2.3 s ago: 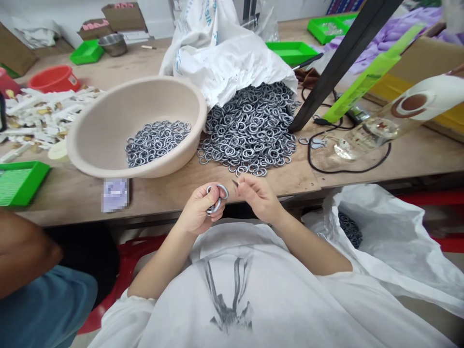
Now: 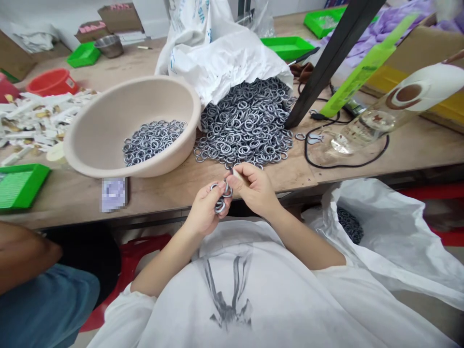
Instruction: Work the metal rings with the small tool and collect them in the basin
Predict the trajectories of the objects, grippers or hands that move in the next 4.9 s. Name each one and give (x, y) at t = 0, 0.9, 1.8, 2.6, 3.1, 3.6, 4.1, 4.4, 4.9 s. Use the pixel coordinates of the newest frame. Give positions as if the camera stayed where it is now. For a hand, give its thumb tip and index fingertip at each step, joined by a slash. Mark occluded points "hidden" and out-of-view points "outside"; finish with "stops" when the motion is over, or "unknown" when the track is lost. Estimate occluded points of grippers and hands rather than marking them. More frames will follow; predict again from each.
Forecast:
small knife with cream handle: (233, 172) hidden hidden hidden hidden (236, 178) (232, 174) (233, 173) (222, 188)
left hand: (230, 183)/(225, 195) (227, 189)/(223, 202) (165, 149)/(167, 144) (223, 145)/(210, 132) (220, 158)/(211, 145) (198, 175)/(203, 166) (201, 174)/(203, 168) (207, 174)/(207, 178) (210, 184)/(211, 193)
right hand: (226, 179)/(229, 181) (252, 157)/(262, 176) (253, 160)/(256, 172) (248, 166)/(251, 174) (244, 169)/(248, 175) (230, 182)/(232, 180) (224, 177)/(225, 176) (221, 177)/(220, 171) (208, 197)/(213, 187)

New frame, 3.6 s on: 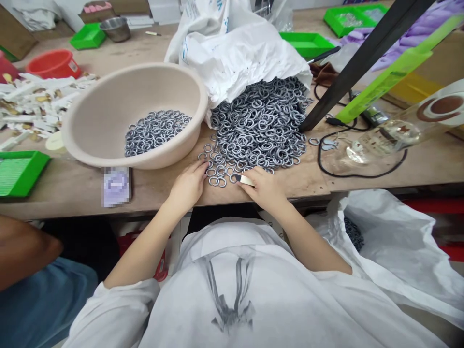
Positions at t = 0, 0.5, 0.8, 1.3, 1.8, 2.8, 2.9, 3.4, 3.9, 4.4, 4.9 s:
small knife with cream handle: (245, 180) (242, 176) (244, 175) (234, 192) (239, 186) (244, 177) (239, 181) (238, 187) (232, 193) (236, 173) (231, 180)
bunch of metal rings: hidden hidden hidden (220, 191) (220, 196) (221, 207) (217, 201) (225, 199) (220, 196) (222, 209) (198, 196)
left hand: (205, 174)/(210, 164) (208, 173)/(210, 166) (216, 174)/(215, 178) (223, 187)/(221, 196) (224, 185)/(222, 207) (223, 198)/(223, 215) (218, 197)/(222, 201) (228, 187)/(230, 203) (224, 186)/(219, 203) (224, 194)/(219, 213) (200, 184)/(202, 185)
right hand: (239, 183)/(240, 181) (233, 178)/(234, 177) (231, 178)/(230, 172) (220, 201)/(223, 189) (231, 192)/(233, 197) (231, 181)/(234, 184) (239, 181)/(238, 181) (224, 185)/(226, 195) (230, 192)/(232, 201) (231, 180)/(239, 193) (226, 182)/(229, 178)

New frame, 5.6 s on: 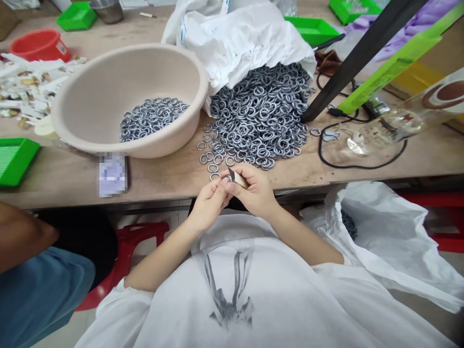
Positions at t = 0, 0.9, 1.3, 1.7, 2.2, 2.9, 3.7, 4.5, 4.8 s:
small knife with cream handle: (237, 178) (219, 181) (225, 173) (229, 180) (219, 189) (213, 169) (226, 178) (218, 193) (220, 162)
bunch of metal rings: (228, 181) (194, 191) (198, 186) (216, 196) (214, 191) (190, 193) (216, 197) (212, 193) (208, 205)
left hand: (232, 179)/(227, 192) (200, 184)/(205, 186) (211, 181)/(212, 183) (224, 180)/(219, 193) (220, 181)/(212, 191) (194, 186)/(195, 189) (220, 175)/(218, 189) (217, 181)/(210, 197) (212, 193)/(208, 211)
right hand: (219, 186)/(221, 178) (213, 186)/(215, 177) (219, 176)/(223, 182) (214, 185)/(220, 182) (213, 195)/(230, 201) (212, 169)/(213, 169) (213, 184)/(215, 179) (213, 201)/(232, 206) (212, 164)/(219, 169)

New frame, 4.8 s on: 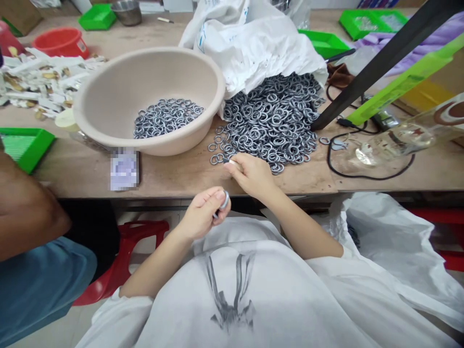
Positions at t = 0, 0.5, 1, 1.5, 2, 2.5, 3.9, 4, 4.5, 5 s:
small knife with cream handle: (232, 163) (229, 159) (237, 177) (237, 161) (239, 163) (239, 168) (252, 167) (248, 167) (240, 181) (231, 188)
bunch of metal rings: (221, 204) (204, 187) (224, 192) (218, 196) (214, 190) (222, 198) (222, 196) (223, 199) (224, 194) (226, 194)
left hand: (227, 192)/(220, 210) (211, 171)/(209, 178) (232, 175)/(228, 182) (227, 172)/(216, 185) (221, 173)/(216, 174) (228, 176)/(222, 196) (229, 172)/(233, 185) (231, 173)/(238, 189) (230, 170)/(226, 189) (232, 171)/(225, 188)
right hand: (224, 165)/(230, 170) (218, 161)/(220, 168) (228, 183)/(219, 177) (224, 167)/(225, 163) (228, 164)/(233, 174) (230, 172)/(232, 179) (240, 167)/(240, 178) (238, 168)/(237, 178) (230, 184)/(236, 187) (226, 191)/(242, 202)

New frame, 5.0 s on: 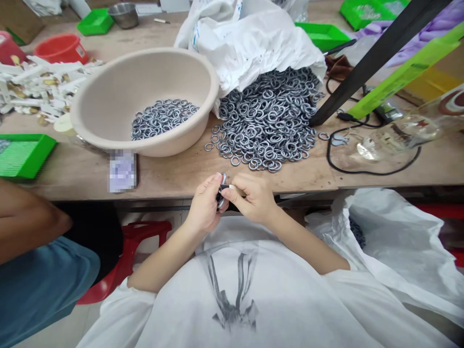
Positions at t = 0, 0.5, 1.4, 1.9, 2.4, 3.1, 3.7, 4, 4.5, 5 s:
small knife with cream handle: (226, 188) (236, 161) (241, 177) (228, 188) (226, 186) (244, 168) (245, 175) (236, 187) (241, 182) (209, 147)
bunch of metal rings: (220, 193) (211, 194) (221, 202) (219, 199) (217, 199) (218, 197) (223, 200) (224, 201) (224, 208) hidden
left hand: (226, 170)/(221, 187) (220, 179)/(221, 183) (234, 182)/(229, 197) (225, 174)/(222, 194) (227, 180)/(221, 197) (225, 178)/(230, 186) (231, 177)/(229, 197) (233, 178)/(228, 196) (239, 186)/(231, 203) unknown
right hand: (221, 190)/(238, 202) (232, 165)/(236, 162) (226, 182)/(228, 179) (224, 192)/(241, 200) (224, 185)/(238, 198) (236, 170)/(238, 182) (232, 178)/(236, 180) (232, 190)/(246, 200) (228, 190)/(231, 189) (206, 150)/(209, 142)

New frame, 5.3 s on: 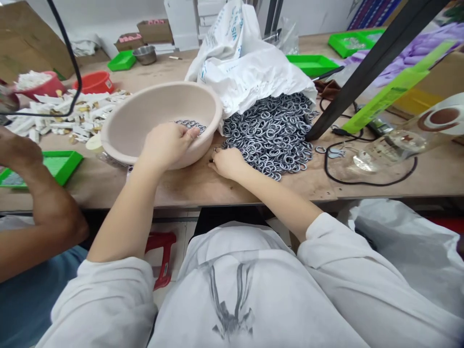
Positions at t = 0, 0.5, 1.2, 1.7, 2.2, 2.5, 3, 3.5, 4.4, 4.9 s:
small knife with cream handle: (212, 161) (249, 176) (252, 181) (249, 180) (237, 200) (244, 181) (238, 184) (238, 188) (228, 199) (240, 169)
bunch of metal rings: hidden hidden (237, 184) (231, 191) (230, 191) (230, 203) (222, 197) (225, 194) (224, 197) (220, 199)
left hand: (201, 135)/(192, 148) (222, 172)/(230, 166) (233, 183)/(232, 185) (236, 186)/(232, 200) (237, 186)/(232, 200) (234, 198)/(231, 213) (220, 185)/(223, 191) (227, 190)/(226, 197) (227, 191)/(223, 208) (221, 192)/(223, 203)
right hand: (210, 165)/(216, 159) (239, 181)/(239, 168) (235, 185)/(235, 185) (239, 186)/(240, 187) (231, 203)/(246, 210) (236, 183)/(242, 189) (224, 182)/(229, 190) (228, 186)/(231, 197) (228, 193)/(242, 204) (229, 177)/(236, 175)

